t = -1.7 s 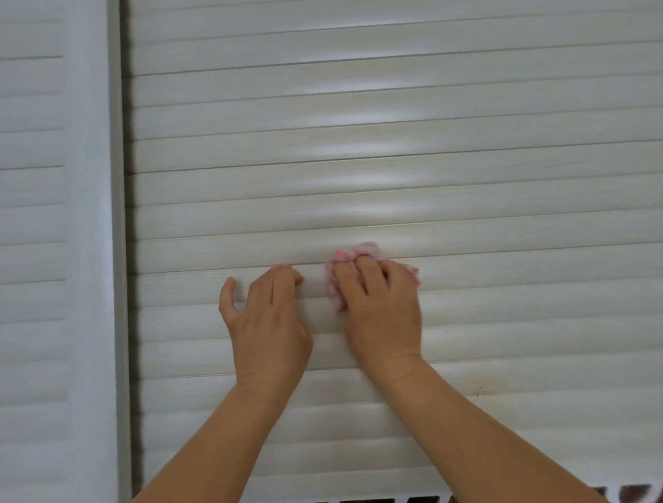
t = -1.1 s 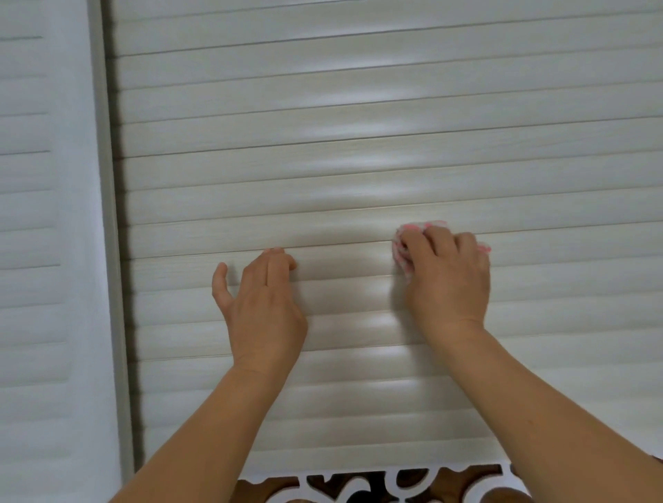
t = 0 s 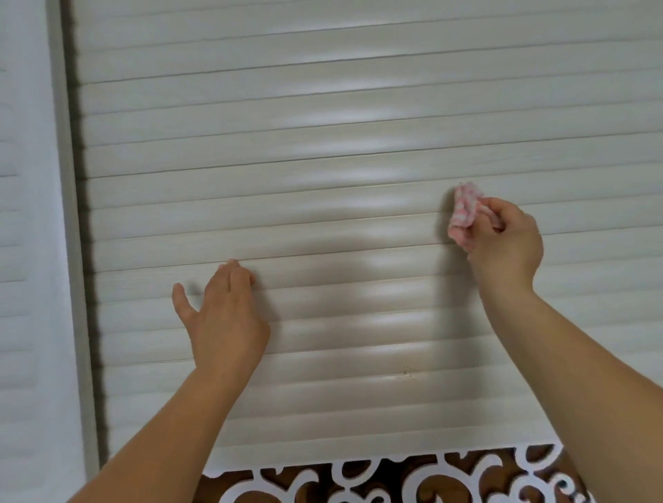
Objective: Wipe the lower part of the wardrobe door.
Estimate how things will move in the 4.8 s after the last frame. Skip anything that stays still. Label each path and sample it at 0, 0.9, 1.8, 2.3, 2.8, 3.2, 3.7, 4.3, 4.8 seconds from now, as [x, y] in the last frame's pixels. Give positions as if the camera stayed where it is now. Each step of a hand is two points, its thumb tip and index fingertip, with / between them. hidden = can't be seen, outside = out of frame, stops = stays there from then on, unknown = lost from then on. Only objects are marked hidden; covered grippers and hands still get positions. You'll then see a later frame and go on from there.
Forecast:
pink and white cleaning cloth: [468, 215] [402, 208] [236, 216] [188, 197] [161, 300] [203, 393] [187, 328] [180, 324] [202, 297]
left hand: [229, 321]/[246, 284] [227, 331]/[246, 292] [167, 331]/[185, 298] [138, 332]/[154, 295] [120, 374]/[135, 347] [124, 408]/[141, 380] [139, 399]/[160, 370] [114, 403]/[131, 374] [113, 403]/[133, 373]
right hand: [478, 210]/[471, 199] [417, 208]/[403, 197] [252, 222]/[239, 202] [189, 209]/[180, 191] [175, 320]/[142, 309] [206, 411]/[186, 404] [193, 343]/[185, 323] [189, 332]/[188, 315] [206, 305]/[206, 293]

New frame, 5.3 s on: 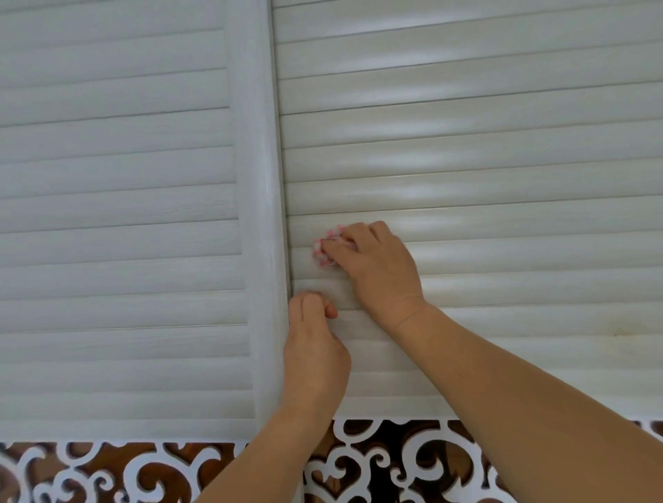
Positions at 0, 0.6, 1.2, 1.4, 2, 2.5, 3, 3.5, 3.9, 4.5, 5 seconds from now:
pink and white cleaning cloth: [331, 246] [328, 216] [332, 185] [405, 157] [448, 137] [317, 212] [447, 227] [429, 241] [345, 306] [416, 315] [392, 339]
left hand: [311, 342]/[334, 313] [304, 335]/[329, 311] [301, 298]/[322, 270] [298, 290]/[320, 263] [295, 282]/[317, 259] [284, 289]/[307, 266] [312, 303]/[338, 282] [303, 311]/[328, 292] [301, 312]/[319, 305] [305, 321]/[337, 307] [307, 332]/[336, 314]
right hand: [343, 265]/[331, 248] [341, 246]/[332, 223] [351, 215]/[340, 196] [419, 150]/[414, 142] [463, 150]/[456, 128] [337, 264]/[317, 222] [467, 253]/[456, 231] [439, 266]/[431, 239] [356, 329]/[331, 305] [424, 344]/[416, 313] [417, 366]/[397, 334]

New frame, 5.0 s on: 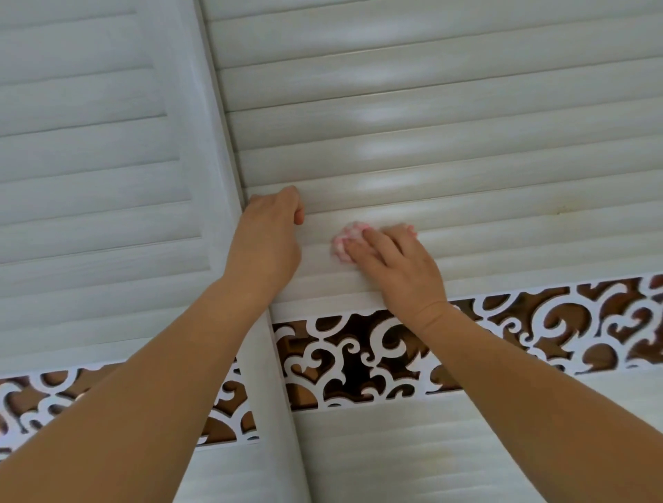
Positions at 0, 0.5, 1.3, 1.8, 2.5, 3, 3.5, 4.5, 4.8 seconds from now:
pink and white cleaning cloth: [355, 241] [349, 262] [448, 277] [538, 276] [544, 253] [614, 231] [509, 234] [636, 206] [599, 191]
left hand: [268, 239]/[296, 218] [269, 243]/[300, 223] [340, 252]/[362, 238] [392, 254]/[417, 248] [453, 240]/[467, 240] [446, 246]/[467, 243] [465, 235]/[468, 238] stops
right hand: [381, 264]/[360, 235] [372, 298]/[345, 260] [424, 297]/[432, 282] [536, 304]/[525, 282] [564, 314]/[554, 267] [612, 244]/[613, 232] [522, 274]/[520, 231] [651, 203]/[650, 195] [598, 196]/[606, 182]

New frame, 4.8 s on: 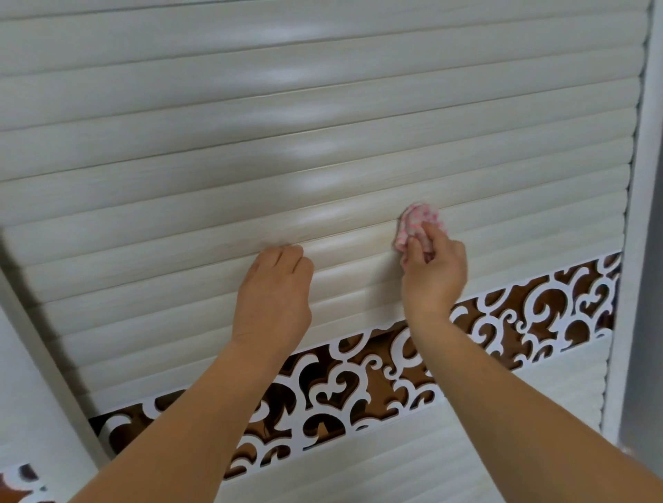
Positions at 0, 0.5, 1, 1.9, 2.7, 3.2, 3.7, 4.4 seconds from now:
pink and white cleaning cloth: [417, 227] [399, 227] [384, 226] [363, 234] [385, 265] [277, 298] [357, 303] [497, 263]
left hand: [282, 286]/[300, 287] [279, 289]/[298, 289] [264, 292]/[285, 298] [217, 295]/[234, 304] [213, 301]/[231, 311] [219, 307]/[235, 315] [308, 299]/[321, 303] [423, 283]/[439, 282]
right hand: [416, 233]/[424, 218] [398, 232]/[398, 220] [394, 235]/[395, 219] [368, 247]/[355, 241] [394, 282]/[378, 270] [285, 331]/[266, 301] [362, 331]/[342, 314] [509, 290]/[497, 265]

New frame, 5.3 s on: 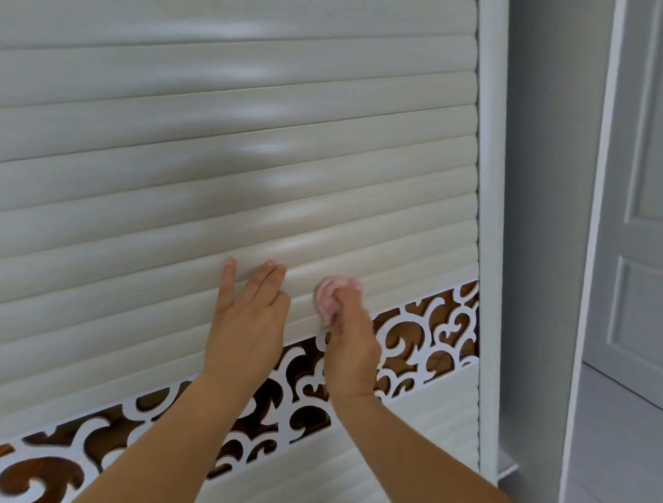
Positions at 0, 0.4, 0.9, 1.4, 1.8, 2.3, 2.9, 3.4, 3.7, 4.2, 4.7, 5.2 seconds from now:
pink and white cleaning cloth: [336, 297] [420, 275] [439, 237] [430, 230] [335, 220] [289, 244] [282, 265] [267, 370] [239, 462] outside outside outside
left hand: [259, 313]/[271, 315] [257, 324]/[272, 319] [256, 320]/[274, 317] [252, 317]/[277, 317] [220, 308]/[251, 305] [205, 304]/[234, 297] [204, 331]/[226, 328] [167, 417]/[187, 418] [132, 487]/[159, 481] outside outside outside
right hand: [332, 298]/[323, 308] [423, 273]/[415, 265] [449, 258]/[436, 239] [432, 242]/[431, 218] [335, 235]/[312, 205] [305, 263]/[276, 247] [272, 290]/[244, 272] [282, 385]/[254, 380] [237, 445]/[223, 427] outside outside outside

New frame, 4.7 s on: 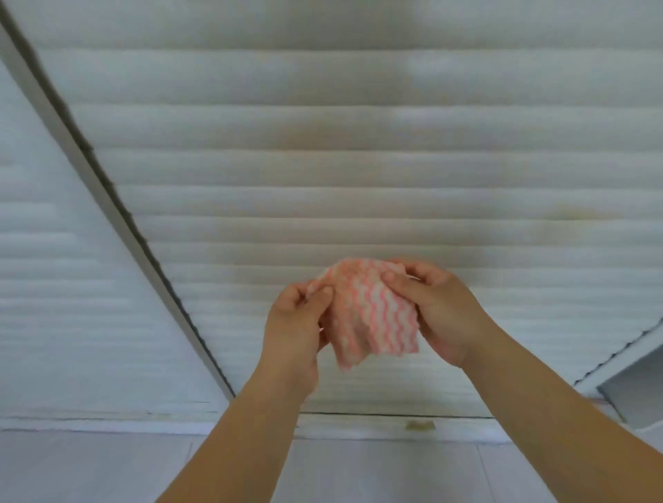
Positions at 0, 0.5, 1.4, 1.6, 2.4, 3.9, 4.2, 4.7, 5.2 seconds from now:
pink and white cleaning cloth: [367, 309] [362, 287] [323, 140] [262, 122] [287, 132] [185, 142] [231, 165] [327, 197] [339, 221]
left hand: [328, 290]/[331, 288] [346, 265]/[340, 257] [236, 241]/[250, 210] [218, 242]/[239, 219] [168, 213]/[193, 193] [157, 245]/[178, 229] [163, 248]/[181, 235] [178, 253]/[199, 241] [245, 251]/[267, 240]
right hand: [382, 274]/[375, 268] [368, 282]/[351, 268] [263, 165]/[289, 98] [216, 168]/[218, 101] [231, 160]/[243, 87] [165, 188]/[157, 142] [232, 207]/[213, 173] [275, 229]/[298, 179] [317, 257]/[307, 221]

